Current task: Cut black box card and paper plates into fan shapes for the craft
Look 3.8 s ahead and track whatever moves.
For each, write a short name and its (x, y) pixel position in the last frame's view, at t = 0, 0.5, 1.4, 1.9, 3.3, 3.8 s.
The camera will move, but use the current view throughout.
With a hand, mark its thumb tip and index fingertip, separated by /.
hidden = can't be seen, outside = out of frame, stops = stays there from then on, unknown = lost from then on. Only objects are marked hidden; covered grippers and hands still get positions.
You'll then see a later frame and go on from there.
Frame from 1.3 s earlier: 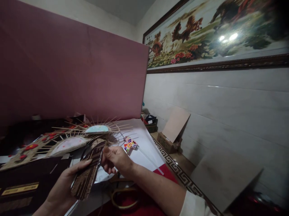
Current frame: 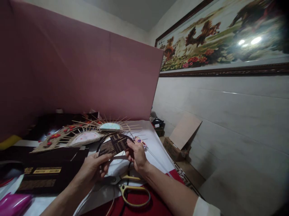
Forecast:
semicircular black card piece with gold print: (115, 145) (111, 145) (108, 146) (107, 147) (110, 145) (112, 145)
left hand: (114, 152)/(108, 163) (111, 151)/(110, 158) (111, 148)/(113, 156) (112, 151)/(112, 158) (108, 148)/(113, 157) (106, 148)/(112, 156)
right hand: (127, 139)/(126, 148) (127, 140)/(124, 151) (123, 142)/(121, 153) (118, 148)/(117, 157) (120, 146)/(118, 154) (121, 146)/(118, 154)

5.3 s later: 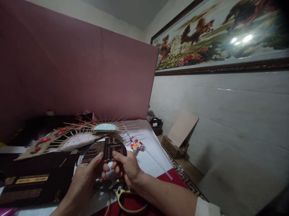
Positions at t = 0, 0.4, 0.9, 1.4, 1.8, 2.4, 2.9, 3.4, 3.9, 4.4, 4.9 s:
left hand: (106, 153)/(108, 167) (105, 152)/(108, 164) (102, 152)/(105, 162) (96, 150)/(102, 157) (95, 150)/(101, 157) (94, 149)/(102, 156) (106, 155)/(109, 168) (104, 154)/(106, 166) (102, 152)/(103, 160) (97, 150)/(100, 155) (94, 150)/(97, 154)
right hand: (114, 150)/(112, 159) (114, 150)/(113, 159) (117, 146)/(114, 157) (119, 145)/(116, 156) (124, 141)/(116, 155) (122, 142)/(120, 155) (113, 152)/(114, 158) (113, 152)/(112, 157) (113, 153)/(115, 156) (114, 152)/(116, 157) (115, 149)/(115, 156)

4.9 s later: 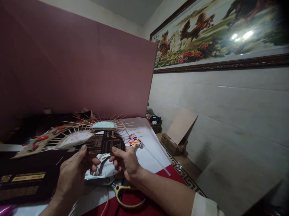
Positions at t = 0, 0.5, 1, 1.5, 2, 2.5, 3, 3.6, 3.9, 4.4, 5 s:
semicircular black card piece with gold print: (102, 143) (100, 142) (95, 147) (94, 147) (96, 146) (98, 146) (102, 143) (113, 134) (117, 132) (117, 133) (120, 128)
large black box card with gold label: (31, 175) (31, 175) (31, 175) (31, 175) (31, 175) (31, 175) (31, 175) (31, 175) (14, 179) (19, 174) (31, 162)
left hand: (91, 148)/(94, 152) (95, 148)/(102, 155) (100, 151)/(103, 161) (100, 150)/(102, 159) (99, 148)/(102, 157) (94, 148)/(98, 157) (92, 147)/(97, 154) (91, 146)/(93, 150) (73, 165)/(72, 159) (63, 154)/(69, 159) (81, 145)/(79, 145)
right hand: (113, 146)/(113, 154) (113, 146)/(114, 155) (112, 146)/(111, 158) (112, 146)/(110, 159) (114, 145)/(112, 156) (115, 143)/(114, 155) (116, 142)/(115, 152) (125, 134)/(124, 144) (129, 132)/(127, 141) (129, 132)/(128, 141) (132, 128)/(128, 139)

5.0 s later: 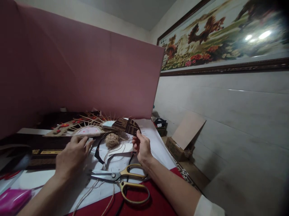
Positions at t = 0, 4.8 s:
semicircular black card piece with gold print: (126, 127) (100, 141)
large black box card with gold label: (52, 151) (53, 159)
right hand: (138, 128)/(134, 138) (119, 142)/(112, 158)

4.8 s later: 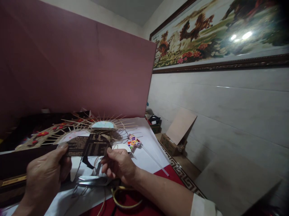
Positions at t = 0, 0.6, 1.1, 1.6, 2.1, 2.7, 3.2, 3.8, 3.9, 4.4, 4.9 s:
semicircular black card piece with gold print: (87, 146) (93, 143) (86, 147) (88, 153) (85, 152) (80, 151) (81, 151) (80, 151) (80, 151) (79, 151) (72, 149)
right hand: (109, 145)/(102, 163) (109, 149)/(112, 155) (105, 147)/(100, 170) (98, 160)/(104, 172) (95, 166)/(102, 177) (95, 164)/(100, 175) (95, 164)/(101, 174) (96, 164)/(101, 174) (96, 164)/(100, 175) (96, 164)/(100, 175) (102, 156)/(104, 167)

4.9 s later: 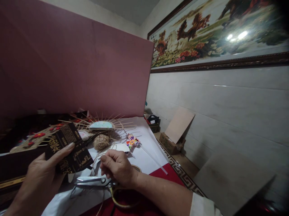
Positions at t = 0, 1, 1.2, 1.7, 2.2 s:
semicircular black card piece with gold print: (69, 149) (80, 152) (79, 152) (76, 148) (65, 144)
left hand: (71, 162)/(77, 148) (88, 149)/(85, 144) (91, 150)/(86, 144) (84, 154)/(79, 143) (73, 145)/(68, 134)
right hand: (100, 156)/(102, 167) (95, 160)/(100, 164) (93, 162)/(100, 163) (108, 142)/(105, 147) (131, 193)/(125, 179)

